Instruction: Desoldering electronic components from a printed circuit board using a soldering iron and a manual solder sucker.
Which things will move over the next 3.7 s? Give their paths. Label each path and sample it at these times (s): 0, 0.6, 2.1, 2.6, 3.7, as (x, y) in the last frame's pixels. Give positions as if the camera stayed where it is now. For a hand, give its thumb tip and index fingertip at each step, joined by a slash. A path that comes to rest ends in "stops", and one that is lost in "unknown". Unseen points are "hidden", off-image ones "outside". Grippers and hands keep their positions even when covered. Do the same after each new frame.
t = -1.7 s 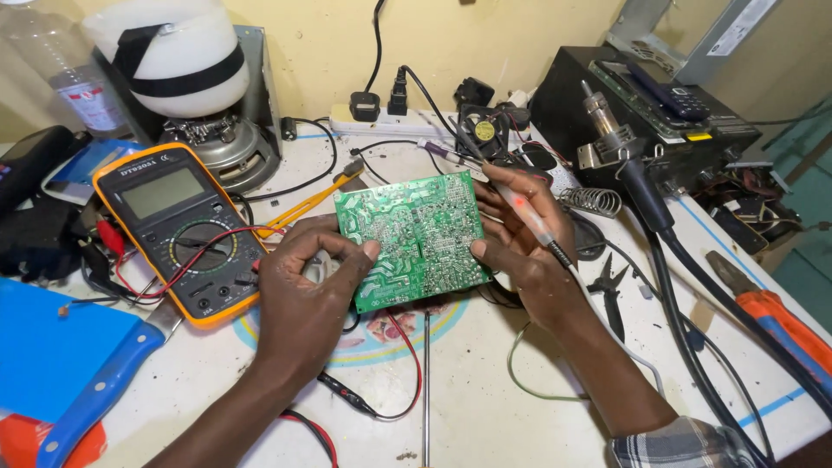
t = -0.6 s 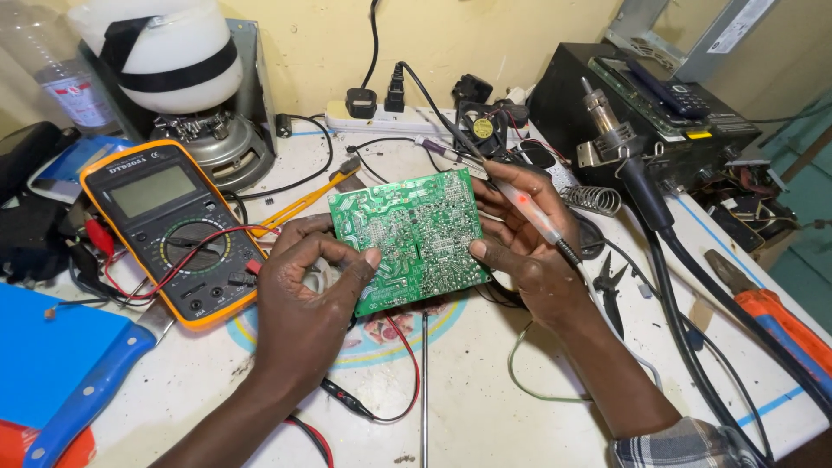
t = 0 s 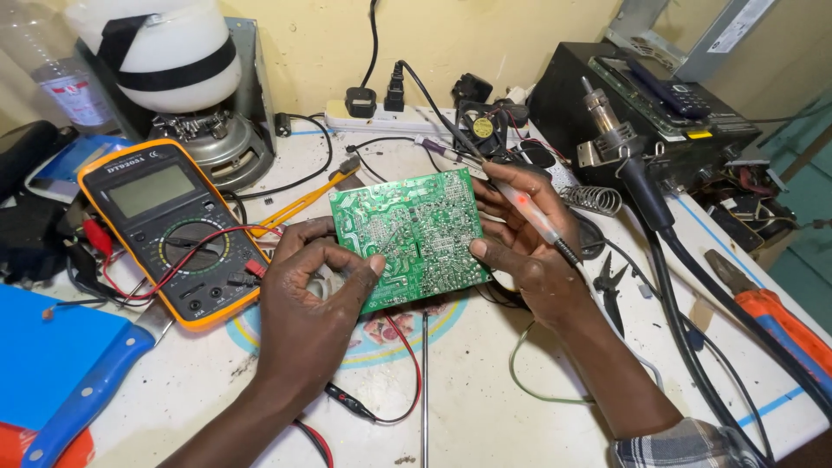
soldering iron with translucent handle: (524, 204) (604, 202) (592, 256) stops
right hand: (473, 247)/(489, 170) (628, 184)/(626, 189) (602, 255)/(594, 244) stops

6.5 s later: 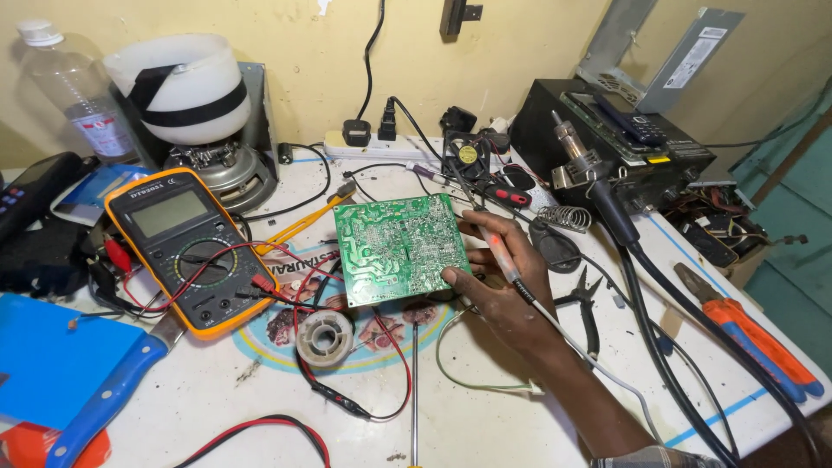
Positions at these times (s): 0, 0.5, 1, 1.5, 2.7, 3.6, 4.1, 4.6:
green printed circuit board: (403, 250) (402, 249) (405, 248) (403, 248) (400, 254) (397, 246) (383, 240) (398, 245)
soldering iron with translucent handle: (497, 244) (497, 244) (496, 246) (494, 246) (496, 251) (477, 256) (436, 259) (475, 215)
white solder wire spool: (324, 338) (324, 338) (324, 338) (324, 338) (302, 255) (343, 277) (339, 277) (300, 274)
touchscreen smartphone: hidden hidden (114, 210) (83, 303) (64, 399) stops
right hand: (445, 271)/(468, 213) (448, 270)/(470, 212) (449, 269)/(465, 215) (452, 268)/(464, 216) (448, 270)/(470, 217) (423, 263)/(438, 216) (391, 289)/(400, 244) (448, 238)/(450, 204)

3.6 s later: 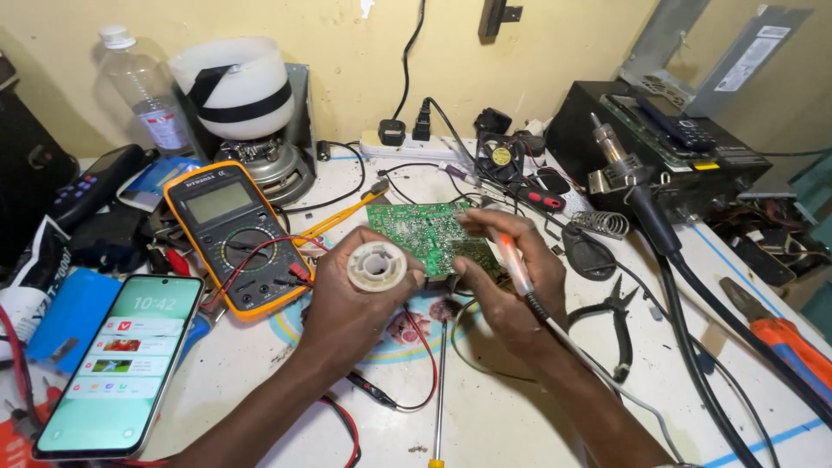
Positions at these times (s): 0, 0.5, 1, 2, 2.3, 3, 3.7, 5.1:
soldering iron with translucent handle: (508, 252) (467, 253) (508, 212) (516, 243) (509, 255) stops
white solder wire spool: (376, 266) (371, 267) (335, 261) (331, 291) (320, 291) (309, 282) (310, 284) (326, 275)
left hand: (423, 281)/(409, 262) (415, 282)/(400, 265) (394, 271)/(368, 260) (380, 296)/(353, 276) (372, 283)/(338, 276) (362, 285)/(334, 271) (369, 287)/(333, 271) (370, 274)/(351, 261)
right hand: (454, 257)/(470, 211) (421, 281)/(432, 237) (480, 234)/(483, 200) (530, 242)/(516, 232) (514, 249)/(509, 244) (506, 248)/(508, 251) (507, 246)/(511, 255) (509, 239)/(519, 252)

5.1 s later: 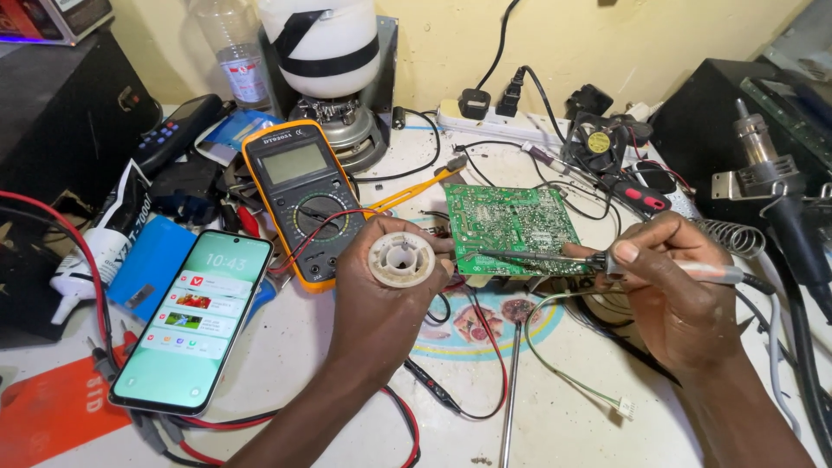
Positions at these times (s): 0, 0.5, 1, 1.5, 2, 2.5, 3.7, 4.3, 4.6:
soldering iron with translucent handle: (618, 264) (622, 263) (623, 260) (618, 261) (618, 263) (624, 275) (725, 228) (611, 266) (604, 265)
white solder wire spool: (400, 259) (404, 260) (399, 261) (409, 259) (411, 260) (403, 259) (387, 253) (378, 248) (381, 248)
left hand: (449, 264)/(431, 247) (454, 265)/(432, 245) (452, 264)/(427, 246) (456, 264)/(434, 246) (456, 264)/(433, 248) (454, 265)/(430, 245) (445, 253)/(424, 243) (436, 260)/(446, 237) (440, 252)/(444, 236)
right hand: (622, 246)/(631, 262) (631, 246)/(638, 263) (633, 245)/(643, 254) (628, 244)/(638, 261) (626, 246)/(634, 264) (624, 273)/(635, 273) (736, 228)/(750, 226) (614, 265)/(608, 255) (610, 260)/(609, 255)

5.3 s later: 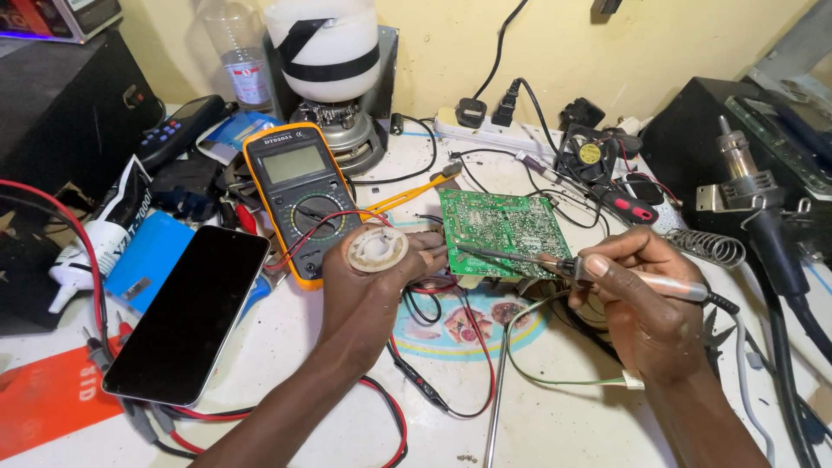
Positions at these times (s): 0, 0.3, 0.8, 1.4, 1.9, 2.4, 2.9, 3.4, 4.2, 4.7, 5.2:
green printed circuit board: (504, 235) (503, 235) (504, 234) (505, 236) (501, 239) (498, 253) (499, 255) (496, 255) stops
soldering iron with translucent handle: (590, 270) (589, 272) (589, 273) (622, 228) (631, 237) (619, 239) (625, 251) (588, 286) (579, 286) stops
white solder wire spool: (377, 250) (377, 249) (368, 246) (386, 244) (360, 242) (369, 249) (363, 249) (356, 247) stops
left hand: (434, 256)/(435, 241) (433, 256)/(437, 239) (419, 249)/(416, 240) (440, 257)/(448, 230) (416, 262)/(423, 236) (427, 272)/(417, 230) (421, 276)/(412, 243) (409, 273)/(402, 239) (401, 275)/(389, 240) stops
right hand: (596, 265)/(596, 264) (592, 270)/(591, 265) (591, 272)/(589, 266) (565, 244)/(599, 186) (551, 281)/(615, 193) (553, 279)/(601, 198) (652, 255)/(632, 239) (597, 290)/(601, 279) (598, 301)/(589, 273) (587, 308)/(586, 281) (591, 306)/(587, 279)

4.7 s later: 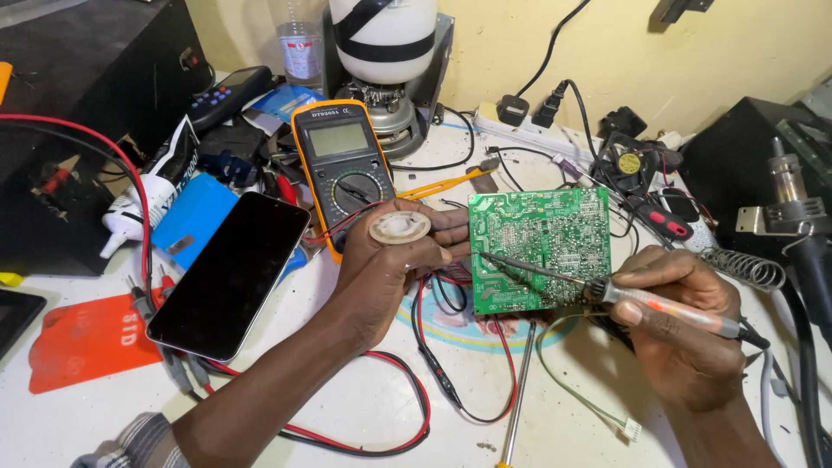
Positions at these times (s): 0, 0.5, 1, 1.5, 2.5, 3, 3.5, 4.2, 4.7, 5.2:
left hand: (446, 262)/(443, 227) (445, 261)/(439, 223) (447, 258)/(440, 224) (456, 260)/(450, 231) (460, 255)/(457, 231) (461, 260)/(458, 230) (465, 261)/(456, 232) (461, 263)/(455, 231) (464, 257)/(458, 229) (459, 254)/(448, 230)
right hand: (629, 313)/(629, 287) (633, 312)/(630, 285) (649, 306)/(639, 282) (642, 305)/(637, 283) (638, 307)/(638, 284) stops

